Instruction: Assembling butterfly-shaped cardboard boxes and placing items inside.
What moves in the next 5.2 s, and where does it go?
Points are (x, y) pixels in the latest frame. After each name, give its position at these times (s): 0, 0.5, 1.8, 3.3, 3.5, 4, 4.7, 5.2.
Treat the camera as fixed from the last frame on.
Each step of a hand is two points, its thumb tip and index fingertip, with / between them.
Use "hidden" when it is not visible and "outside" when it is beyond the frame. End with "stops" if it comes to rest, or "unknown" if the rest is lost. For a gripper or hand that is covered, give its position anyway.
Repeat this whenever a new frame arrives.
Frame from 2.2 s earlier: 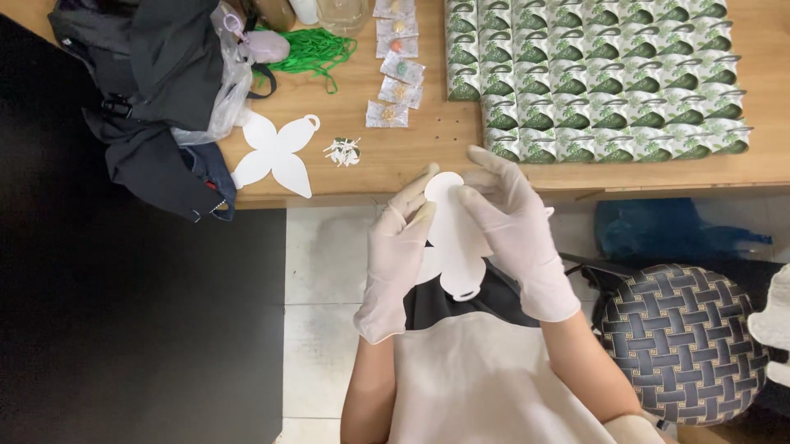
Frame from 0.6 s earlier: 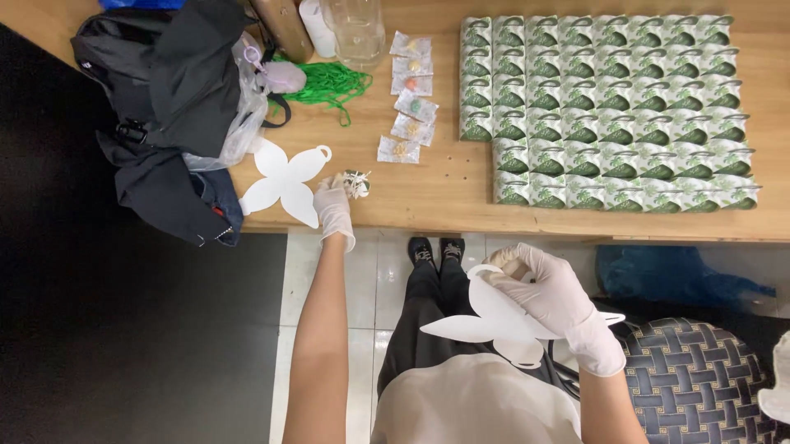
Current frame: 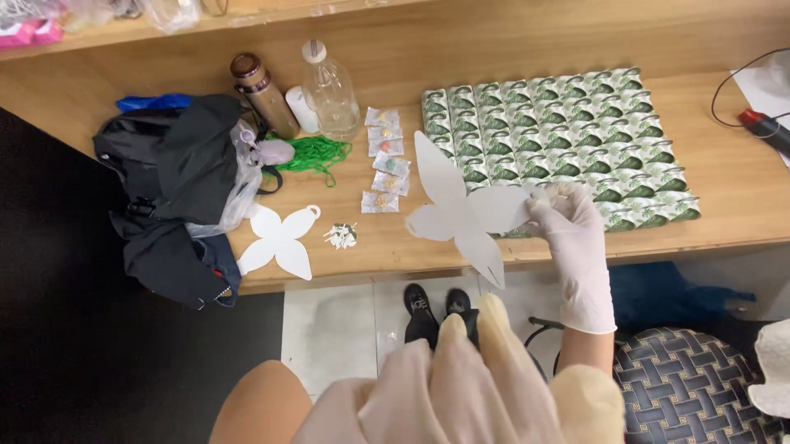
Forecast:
white butterfly-shaped cardboard box blank with green leaf print: (462, 217) (489, 175) (440, 166) (405, 198) (410, 212) (404, 176) (416, 205) (406, 163)
left hand: (523, 416)/(472, 407) (521, 286)/(474, 268) (433, 322)/(410, 330) (361, 183)/(361, 167) (375, 188)/(372, 177) (325, 196)/(310, 179) (351, 186)/(338, 165) (351, 191)/(347, 175)
right hand: (535, 199)/(542, 191) (563, 188)/(567, 185) (507, 123)/(498, 121) (468, 182)/(467, 163) (449, 182)/(451, 152) (463, 162)/(459, 147) (447, 162)/(476, 114) (469, 177)/(470, 166)

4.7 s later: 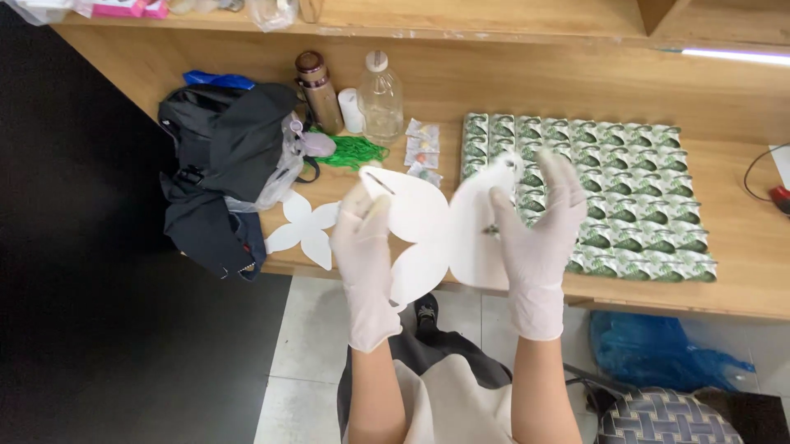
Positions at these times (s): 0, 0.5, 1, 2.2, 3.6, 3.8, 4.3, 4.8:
white butterfly-shaped cardboard box blank with green leaf print: (448, 237) (446, 193) (441, 185) (475, 314) (468, 261) (464, 245) (417, 170) (419, 191)
left hand: (387, 205)/(380, 182) (387, 210)/(385, 193) (420, 223)/(408, 201) (458, 245)/(468, 227) (436, 253)/(453, 245) (446, 244)/(451, 242) (409, 194)/(406, 184) (384, 300)/(403, 202)
right hand: (488, 201)/(528, 161) (506, 220)/(508, 209) (538, 213)/(537, 196) (479, 248)/(490, 237) (535, 219)/(537, 215) (514, 230)/(512, 211) (474, 226)/(497, 199) (476, 232)/(476, 214)

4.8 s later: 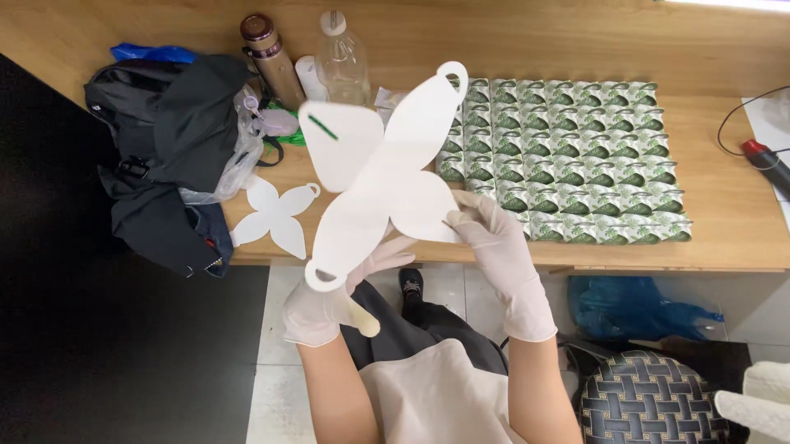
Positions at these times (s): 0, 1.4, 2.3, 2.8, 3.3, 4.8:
white butterfly-shaped cardboard box blank with green leaf print: (389, 176) (427, 237) (413, 236) (433, 192) (456, 206) (444, 279)
left hand: (361, 318)/(373, 196) (409, 233)/(409, 221) (383, 226)/(389, 221) (404, 219)/(384, 178) (439, 194)/(433, 153) (464, 236)/(460, 221)
right hand: (454, 219)/(452, 197) (463, 223)/(471, 182) (449, 242)/(442, 212) (460, 211)/(459, 188) (490, 203)/(491, 184) (566, 242)/(480, 190)

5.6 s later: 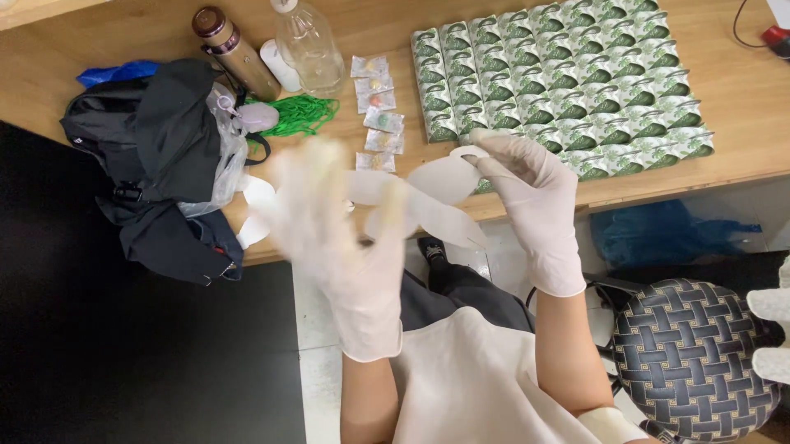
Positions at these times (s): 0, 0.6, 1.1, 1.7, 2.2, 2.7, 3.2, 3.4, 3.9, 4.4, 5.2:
white butterfly-shaped cardboard box blank with green leaf print: (407, 200) (423, 258) (425, 267) (410, 271) (397, 251) (424, 226) (435, 227) (431, 225) (422, 217) (411, 206) (409, 204)
small clear packet with yellow candy: (375, 162) (375, 162) (375, 162) (375, 162) (375, 162) (375, 162) (381, 163) (383, 166) (392, 166) (412, 188) (402, 188)
left hand: (394, 190)/(335, 164) (453, 209)/(452, 195) (452, 214)/(452, 207) (398, 219)/(392, 199) (351, 226)/(339, 219) (363, 207)/(348, 205) (380, 173)/(369, 161) (385, 182)/(373, 176) (395, 189)/(386, 182) (413, 206)/(411, 200) (382, 228)/(368, 237)
right hand: (480, 162)/(484, 138) (477, 186)/(446, 180) (487, 181)/(439, 178) (449, 224)/(448, 171) (431, 270)/(431, 253) (458, 227)/(459, 229) (466, 230)/(475, 226) (467, 227)/(474, 222) (454, 213)/(459, 212) (440, 201)/(444, 196) (414, 198)/(442, 187)

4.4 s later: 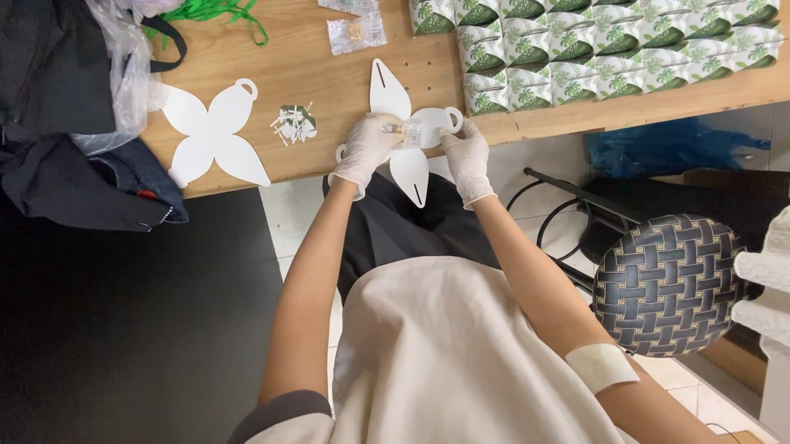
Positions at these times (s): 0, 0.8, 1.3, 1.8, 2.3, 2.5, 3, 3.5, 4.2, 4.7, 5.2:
left hand: (403, 137)/(400, 127) (362, 166)/(344, 172) (401, 141)/(380, 137) (414, 149)/(402, 108) (414, 138)/(399, 106) (410, 138)/(398, 96) (411, 143)/(396, 92) (408, 140)/(401, 111) (403, 135)/(403, 127) (403, 135)/(401, 130) (364, 150)/(339, 150)
right hand: (439, 132)/(445, 122) (408, 133)/(446, 116) (413, 136)/(449, 117) (419, 139)/(435, 112) (418, 137)/(420, 111) (419, 139)/(414, 112) (411, 141)/(412, 119) (416, 135)/(417, 129) stops

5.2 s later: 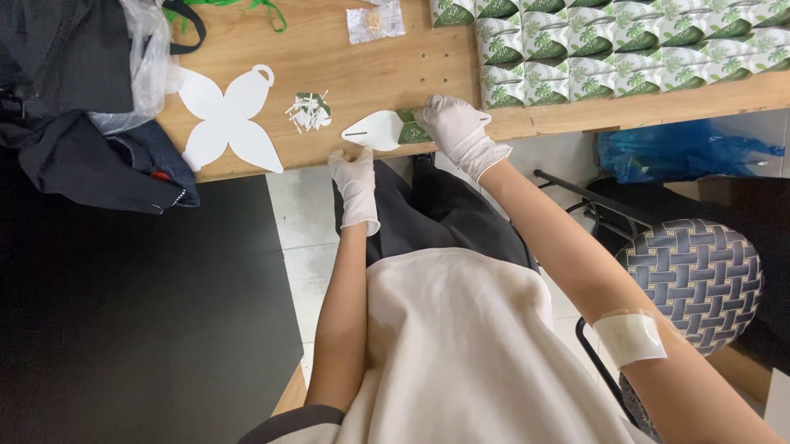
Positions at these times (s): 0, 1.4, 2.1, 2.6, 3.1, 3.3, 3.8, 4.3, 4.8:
white butterfly-shaped cardboard box blank with green leaf print: (410, 127) (418, 126) (423, 127) (428, 127) (428, 129) (430, 129) (417, 129) (386, 131) (403, 138)
left hand: (370, 144)/(345, 144) (412, 134)/(415, 111) (417, 137)/(413, 119) (420, 126)/(416, 120) (409, 131)/(415, 123) (409, 131)/(413, 123) (394, 158)/(379, 145) (373, 169)/(368, 169) (393, 145)/(384, 112)
right hand: (424, 122)/(425, 121) (423, 127)/(424, 120) (430, 124)/(432, 117) (434, 125)/(437, 122) (438, 124)/(443, 128) (447, 131)/(450, 131) (415, 133)/(413, 106) (415, 121)/(393, 99) (407, 138)/(412, 126)

